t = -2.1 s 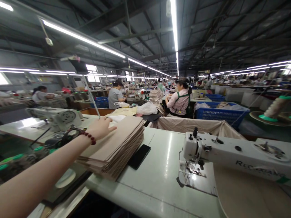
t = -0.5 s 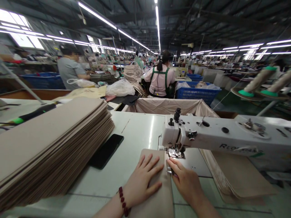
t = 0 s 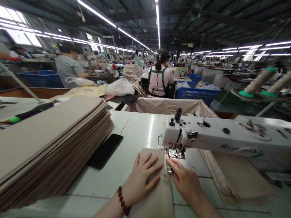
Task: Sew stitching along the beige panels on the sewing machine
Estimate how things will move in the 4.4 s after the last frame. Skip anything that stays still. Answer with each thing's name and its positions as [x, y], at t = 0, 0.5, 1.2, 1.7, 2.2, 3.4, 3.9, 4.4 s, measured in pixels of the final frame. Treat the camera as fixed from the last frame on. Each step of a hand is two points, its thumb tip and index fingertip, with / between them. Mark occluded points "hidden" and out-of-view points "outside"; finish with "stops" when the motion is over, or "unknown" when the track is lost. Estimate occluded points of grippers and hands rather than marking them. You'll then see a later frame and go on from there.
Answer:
beige fabric panel: [153, 189] [152, 173] [153, 162] [154, 151] [154, 144] [154, 133] stops
left hand: [158, 177]/[164, 165] [156, 175]/[163, 164] [156, 175]/[163, 165] [156, 175]/[163, 166] [157, 179]/[164, 168] [158, 168]/[162, 152] stops

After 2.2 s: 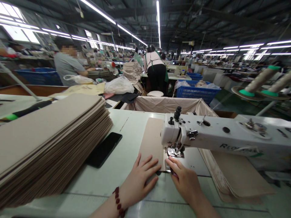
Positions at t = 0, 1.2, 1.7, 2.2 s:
beige fabric panel: [153, 142] [154, 132] stops
left hand: [156, 178]/[163, 166] [157, 166]/[162, 151] stops

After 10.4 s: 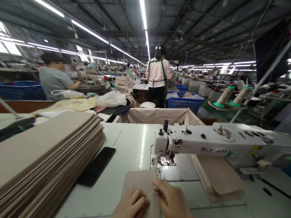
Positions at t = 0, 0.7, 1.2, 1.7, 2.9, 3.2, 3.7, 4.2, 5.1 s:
beige fabric panel: [148, 197] [147, 197] [147, 196] [146, 189] [146, 169] [147, 163] [147, 154] [147, 146] [146, 145]
left hand: [145, 209]/[151, 203] [151, 189]/[158, 170] [150, 188]/[157, 170] [146, 181]/[154, 171] [146, 181]/[154, 173] [146, 182]/[155, 173] [149, 187]/[157, 174] [152, 177]/[158, 164] [153, 175]/[156, 159]

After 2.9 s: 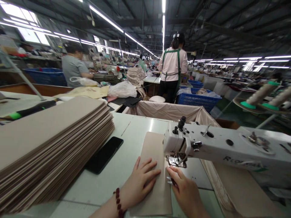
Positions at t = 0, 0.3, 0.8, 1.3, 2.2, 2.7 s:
beige fabric panel: [153, 166] [154, 159] [155, 150] [155, 142] stops
left hand: [152, 179]/[162, 172] [152, 179]/[162, 172] [155, 186]/[165, 174] [159, 176]/[166, 163] [160, 173]/[165, 157] [160, 173]/[163, 156]

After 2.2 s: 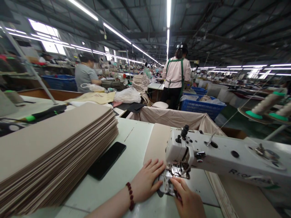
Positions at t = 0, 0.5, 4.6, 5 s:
beige fabric panel: [158, 147] [157, 146] [59, 132] [59, 132]
beige fabric panel: [250, 201] [250, 201] hidden [155, 216]
left hand: [162, 183]/[167, 166] [162, 183]/[166, 165] outside/[134, 186] outside/[170, 214]

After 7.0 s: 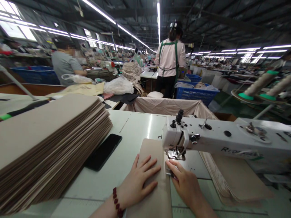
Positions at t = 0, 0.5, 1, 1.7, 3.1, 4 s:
beige fabric panel: [151, 174] [151, 166] [154, 156] [154, 145] [154, 134] [154, 136]
left hand: [155, 182]/[162, 167] [155, 182]/[162, 168] [155, 183]/[163, 172] [156, 185]/[164, 170] [159, 169]/[163, 152] [159, 169]/[163, 153]

